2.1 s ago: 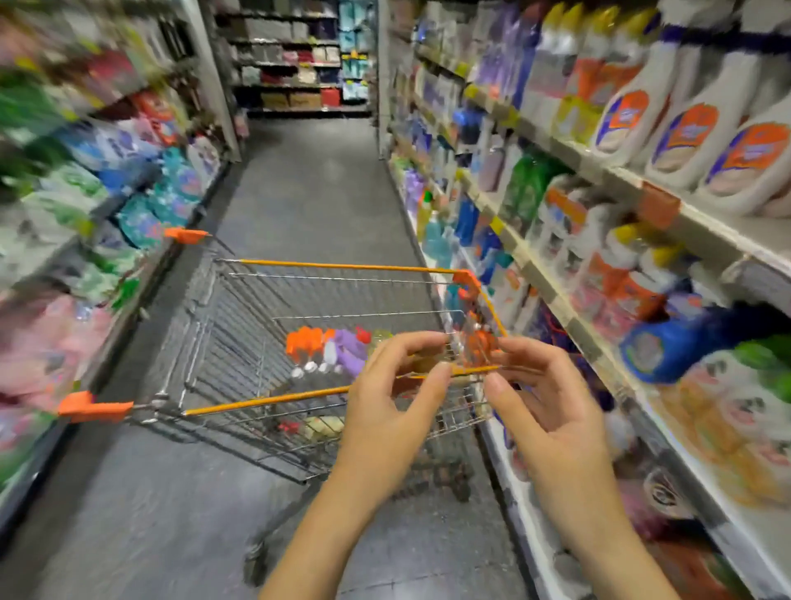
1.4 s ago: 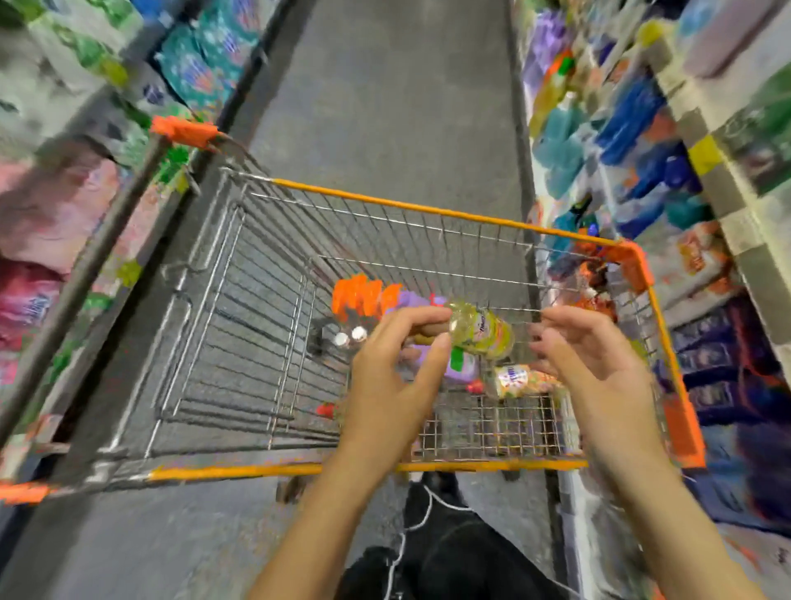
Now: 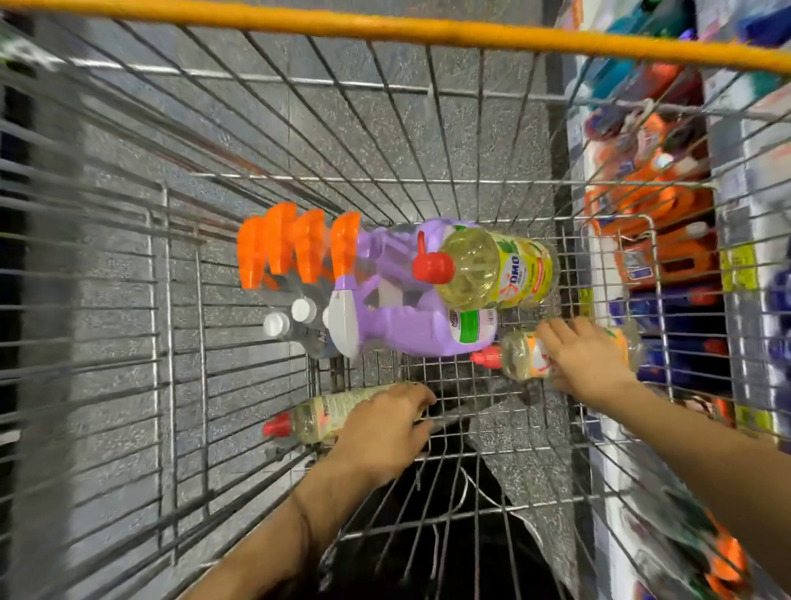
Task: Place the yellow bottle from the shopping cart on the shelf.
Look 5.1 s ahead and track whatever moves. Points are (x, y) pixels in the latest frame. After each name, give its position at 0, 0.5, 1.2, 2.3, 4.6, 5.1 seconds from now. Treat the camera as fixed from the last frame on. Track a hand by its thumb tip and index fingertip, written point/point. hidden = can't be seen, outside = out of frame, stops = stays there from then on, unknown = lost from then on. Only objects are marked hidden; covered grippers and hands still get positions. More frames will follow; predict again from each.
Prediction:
small orange-label OMO bottle: (556, 353) (500, 407) hidden hidden hidden hidden
left hand: (434, 412)/(436, 394) (522, 432)/(483, 394) unknown
right hand: (578, 402)/(560, 341) (474, 440)/(497, 344) unknown

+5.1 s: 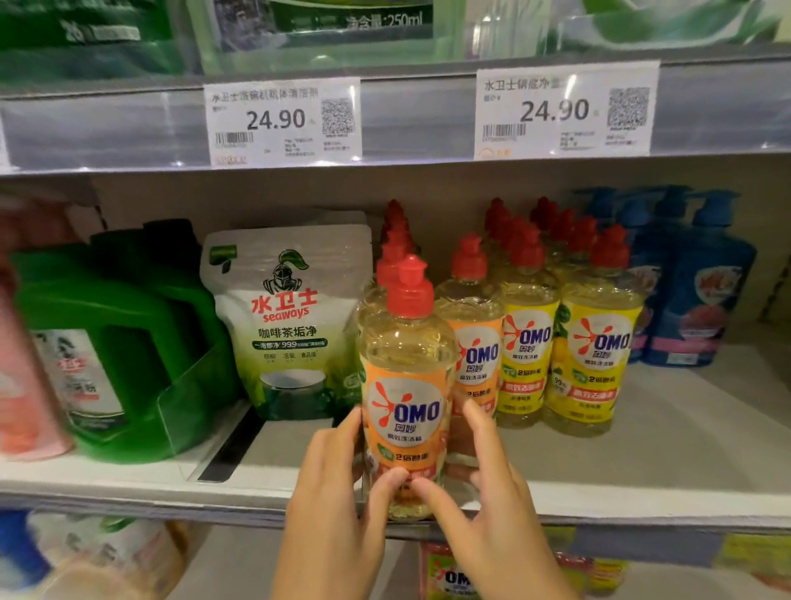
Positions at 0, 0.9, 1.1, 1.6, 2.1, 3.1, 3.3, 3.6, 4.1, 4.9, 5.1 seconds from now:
small orange-label OMO bottle: (408, 398) (417, 398) (451, 394) (473, 386) (471, 379) (466, 347) stops
left hand: (408, 464)/(374, 400) (445, 483)/(371, 399) (435, 462)/(353, 386) (468, 443)/(449, 395) (473, 449)/(453, 402) (495, 447)/(472, 413) (457, 478)/(436, 446) outside/(228, 584) unknown
right hand: (400, 477)/(456, 389) (413, 469)/(445, 390) (443, 466)/(474, 396) (469, 452)/(503, 383) (475, 454)/(502, 390) (499, 458)/(499, 400) (468, 495)/(466, 434) outside/(276, 554) unknown

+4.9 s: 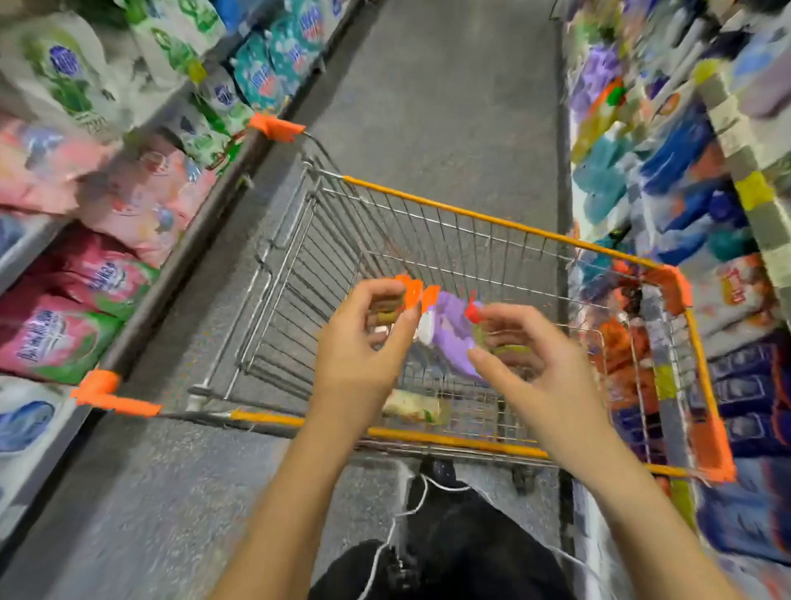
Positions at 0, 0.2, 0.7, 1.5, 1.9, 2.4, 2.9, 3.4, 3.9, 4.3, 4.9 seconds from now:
small orange-label OMO bottle: (408, 406) (408, 406) (395, 402) (401, 413) (427, 349) (464, 282) (584, 344) outside hidden hidden hidden
left hand: (415, 311)/(412, 291) (413, 293)/(412, 282) (382, 365)/(383, 362) (366, 346)/(379, 338) (387, 287)/(397, 269) (450, 232)/(452, 238) (613, 327)/(585, 315) unknown
right hand: (470, 350)/(473, 315) (431, 324)/(432, 296) (409, 401)/(406, 372) (399, 403)/(397, 380) (412, 338)/(426, 305) (455, 249)/(474, 234) (612, 346)/(633, 304) unknown

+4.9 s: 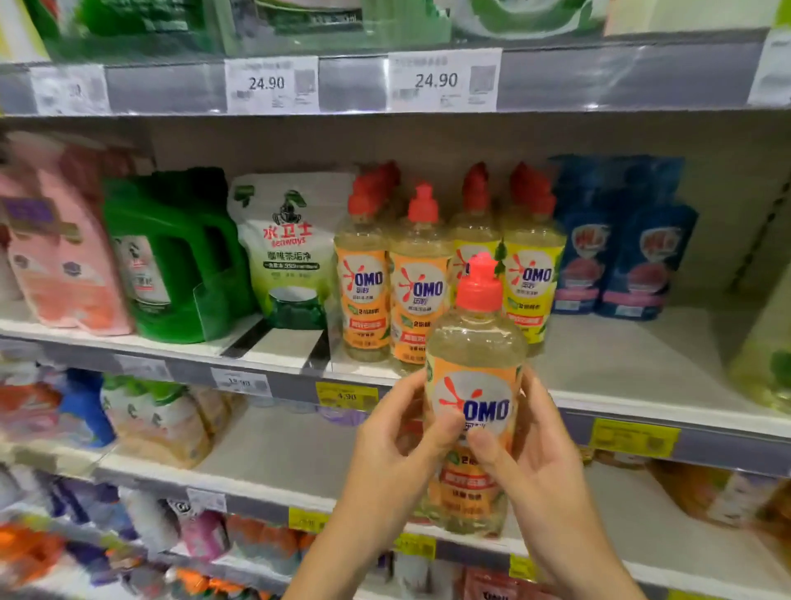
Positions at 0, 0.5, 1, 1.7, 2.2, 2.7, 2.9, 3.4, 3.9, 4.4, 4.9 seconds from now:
small orange-label OMO bottle: (472, 402) (445, 321) (484, 328) (465, 323) (460, 327) (448, 318) (446, 318) (454, 300) (454, 300) hidden hidden
left hand: (464, 411)/(459, 373) (372, 298)/(382, 269) (410, 285)/(412, 259) (416, 292)/(413, 276) (417, 321)/(397, 276) (414, 316)/(396, 279) (419, 315)/(396, 283) (382, 326)/(380, 310) (126, 395)/(120, 376) outside outside
right hand: (470, 431)/(493, 350) (371, 318)/(414, 264) (398, 289)/(446, 254) (418, 298)/(452, 264) (415, 332)/(443, 287) (411, 319)/(442, 276) (430, 317)/(446, 285) (384, 340)/(375, 322) (136, 408)/(132, 384) outside outside

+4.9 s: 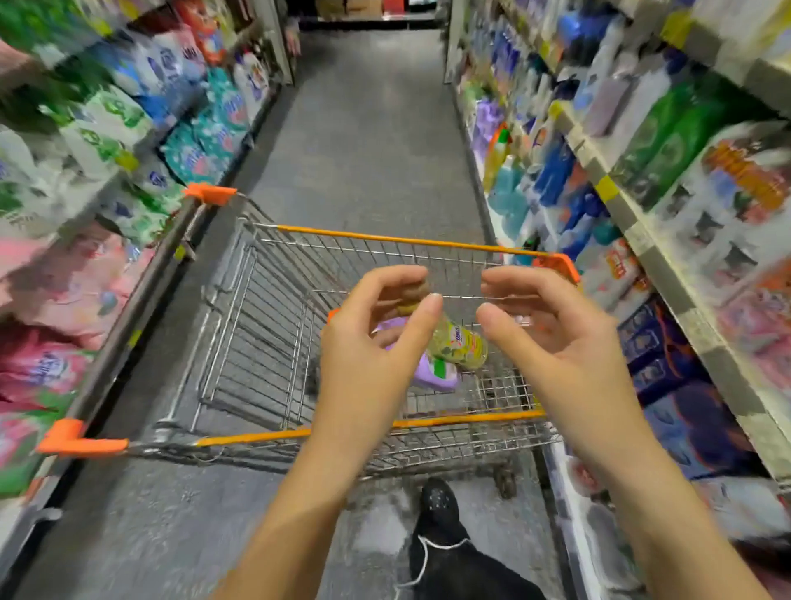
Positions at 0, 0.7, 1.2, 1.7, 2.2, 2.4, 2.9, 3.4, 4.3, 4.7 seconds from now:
large yellow OMO pump bottle: (455, 344) (455, 344) (445, 339) (450, 344) (456, 341) (451, 329) (445, 285) (424, 279) (438, 295) (496, 376)
left hand: (437, 303)/(434, 280) (378, 266)/(378, 253) (401, 324)/(399, 313) (402, 335)/(400, 324) (421, 348)/(412, 329) (437, 352)/(420, 310) (445, 312)/(435, 248) (419, 230)/(449, 245) (435, 261)/(432, 269) (493, 344)/(499, 338)
right hand: (477, 314)/(476, 284) (418, 262)/(416, 245) (424, 345)/(437, 311) (427, 348)/(426, 320) (432, 347)/(451, 310) (425, 322)/(448, 294) (443, 275)/(448, 209) (447, 236)/(430, 250) (464, 269)/(469, 242) (530, 380)/(564, 333)

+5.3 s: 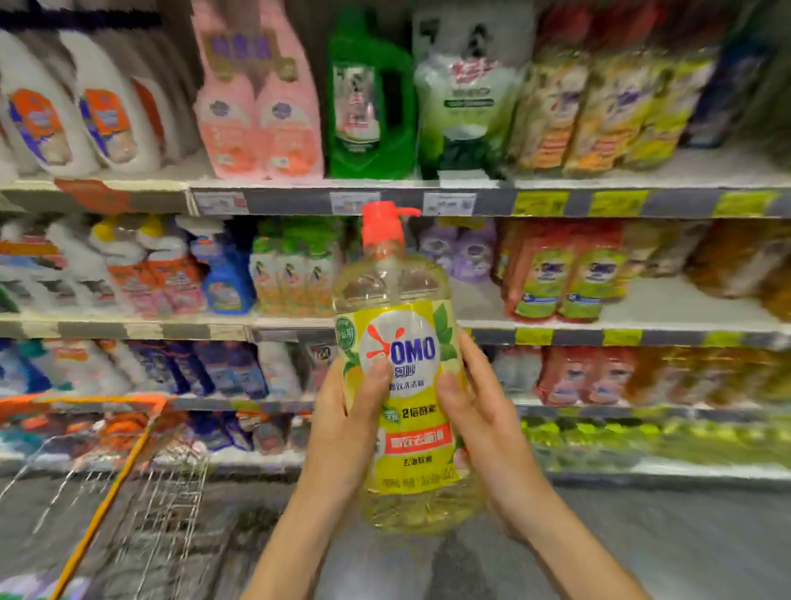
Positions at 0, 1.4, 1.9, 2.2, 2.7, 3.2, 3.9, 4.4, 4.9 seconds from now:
large yellow OMO pump bottle: (405, 381) (766, 275) (718, 277) (708, 270) (695, 267) (680, 259) (718, 252) (718, 252) hidden
left hand: (391, 360)/(392, 345) (770, 301)/(754, 265) (715, 303)/(701, 278) (716, 287)/(689, 263) (688, 283)/(658, 264) (663, 268)/(647, 248) (721, 271)/(718, 264) (701, 284)/(685, 271) (517, 446)/(485, 444)
right hand: (444, 380)/(448, 323) (753, 318)/(773, 278) (714, 304)/(732, 269) (702, 296)/(719, 263) (685, 297)/(704, 260) (667, 279)/(685, 251) (732, 278)/(730, 265) (743, 267)/(722, 250) (535, 417)/(504, 391)

